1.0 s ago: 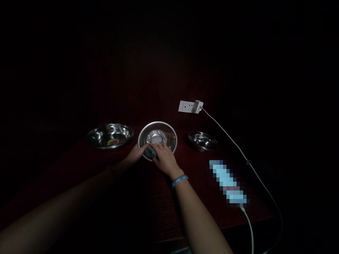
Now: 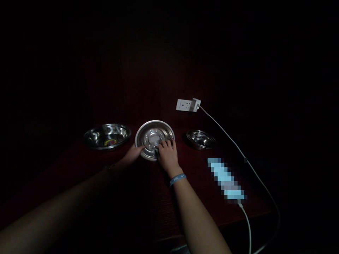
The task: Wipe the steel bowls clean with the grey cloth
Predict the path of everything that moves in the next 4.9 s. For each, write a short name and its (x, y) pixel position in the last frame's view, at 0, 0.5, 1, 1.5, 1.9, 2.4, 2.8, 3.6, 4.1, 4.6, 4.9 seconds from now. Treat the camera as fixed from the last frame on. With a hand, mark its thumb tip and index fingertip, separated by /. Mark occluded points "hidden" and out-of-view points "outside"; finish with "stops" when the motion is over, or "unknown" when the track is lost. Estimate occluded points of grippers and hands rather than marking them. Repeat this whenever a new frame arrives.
medium round steel bowl: (155, 140) (155, 141) (154, 141) (155, 140) (160, 134) (156, 134) (155, 137) stops
grey cloth: (160, 146) (164, 142) (167, 138) (169, 140) (173, 139) (164, 141) (164, 141) (159, 145) (148, 149) stops
left hand: (146, 145)/(145, 138) (146, 145)/(146, 138) (145, 145)/(145, 139) (147, 144)/(146, 138) (150, 142)/(145, 132) (151, 146)/(153, 143) (146, 141)/(150, 138) (146, 137)/(148, 136) (146, 137)/(148, 136) (148, 138)/(149, 138) (146, 139)/(146, 138)
right hand: (159, 149)/(157, 146) (157, 144)/(159, 142) (168, 141)/(175, 131) (167, 143)/(171, 140) (170, 140)/(173, 137) (162, 141)/(173, 136) (164, 141)/(175, 128) (159, 147)/(159, 145) (145, 152)/(146, 143) (144, 152)/(143, 145) (145, 153)/(144, 147)

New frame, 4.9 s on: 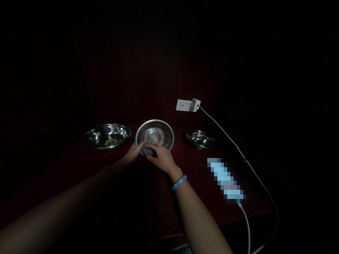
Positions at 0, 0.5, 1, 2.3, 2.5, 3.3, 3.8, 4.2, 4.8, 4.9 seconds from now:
grey cloth: (148, 151) (157, 147) (161, 144) (151, 150) (150, 149) (166, 138) (162, 143) (150, 149) (152, 148) (153, 148)
right hand: (145, 153)/(144, 147) (155, 150)/(155, 149) (158, 148)/(160, 147) (148, 150)/(150, 146) (149, 150)/(152, 147) (166, 146)/(164, 139) (158, 149)/(160, 146) (151, 151)/(153, 146) stops

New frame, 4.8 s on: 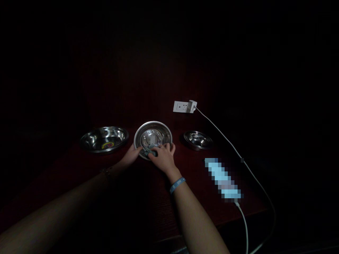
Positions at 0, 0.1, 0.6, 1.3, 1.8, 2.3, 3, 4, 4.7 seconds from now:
grey cloth: (150, 150) (151, 150) (162, 141) (164, 141) (164, 142) (164, 142) (161, 143) (147, 151) (158, 145)
left hand: (143, 145)/(143, 138) (143, 145)/(143, 138) (144, 145)/(143, 137) (144, 144)/(143, 137) (147, 145)/(142, 138) (151, 148)/(146, 136) (145, 149)/(146, 140) (143, 145)/(143, 138) (143, 146)/(143, 137)
right hand: (148, 153)/(150, 150) (150, 152)/(152, 150) (159, 149)/(160, 142) (161, 149)/(161, 141) (161, 150)/(162, 141) (160, 150)/(162, 142) (157, 150)/(160, 143) (145, 155)/(145, 148) (156, 152)/(158, 147)

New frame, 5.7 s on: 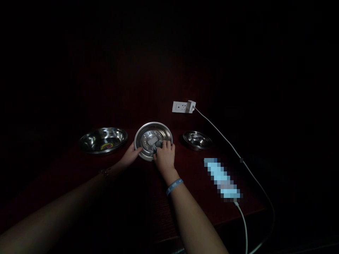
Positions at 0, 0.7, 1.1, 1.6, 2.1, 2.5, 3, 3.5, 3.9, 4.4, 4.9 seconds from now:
grey cloth: (157, 146) (152, 149) (150, 149) (149, 150) (162, 142) (161, 144) (148, 151) (147, 153) (148, 150) (155, 145) (151, 150)
right hand: (155, 152)/(157, 149) (150, 153)/(151, 150) (147, 153)/(149, 149) (148, 154)/(151, 150) (160, 150)/(160, 144) (157, 151)/(159, 146) (145, 156)/(147, 150) (144, 159)/(145, 150) (145, 153)/(148, 149) (158, 139)/(157, 138) (150, 146)/(151, 141)

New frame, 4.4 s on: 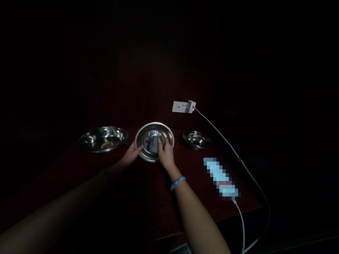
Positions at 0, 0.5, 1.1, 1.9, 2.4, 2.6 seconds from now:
grey cloth: (156, 144) (152, 149) (151, 149) (149, 151) (150, 153) (151, 155)
right hand: (159, 139)/(157, 137) (151, 145)/(151, 140) (153, 147)/(152, 142) (145, 154)/(147, 146) (153, 145)/(152, 141) (154, 144)/(152, 141)

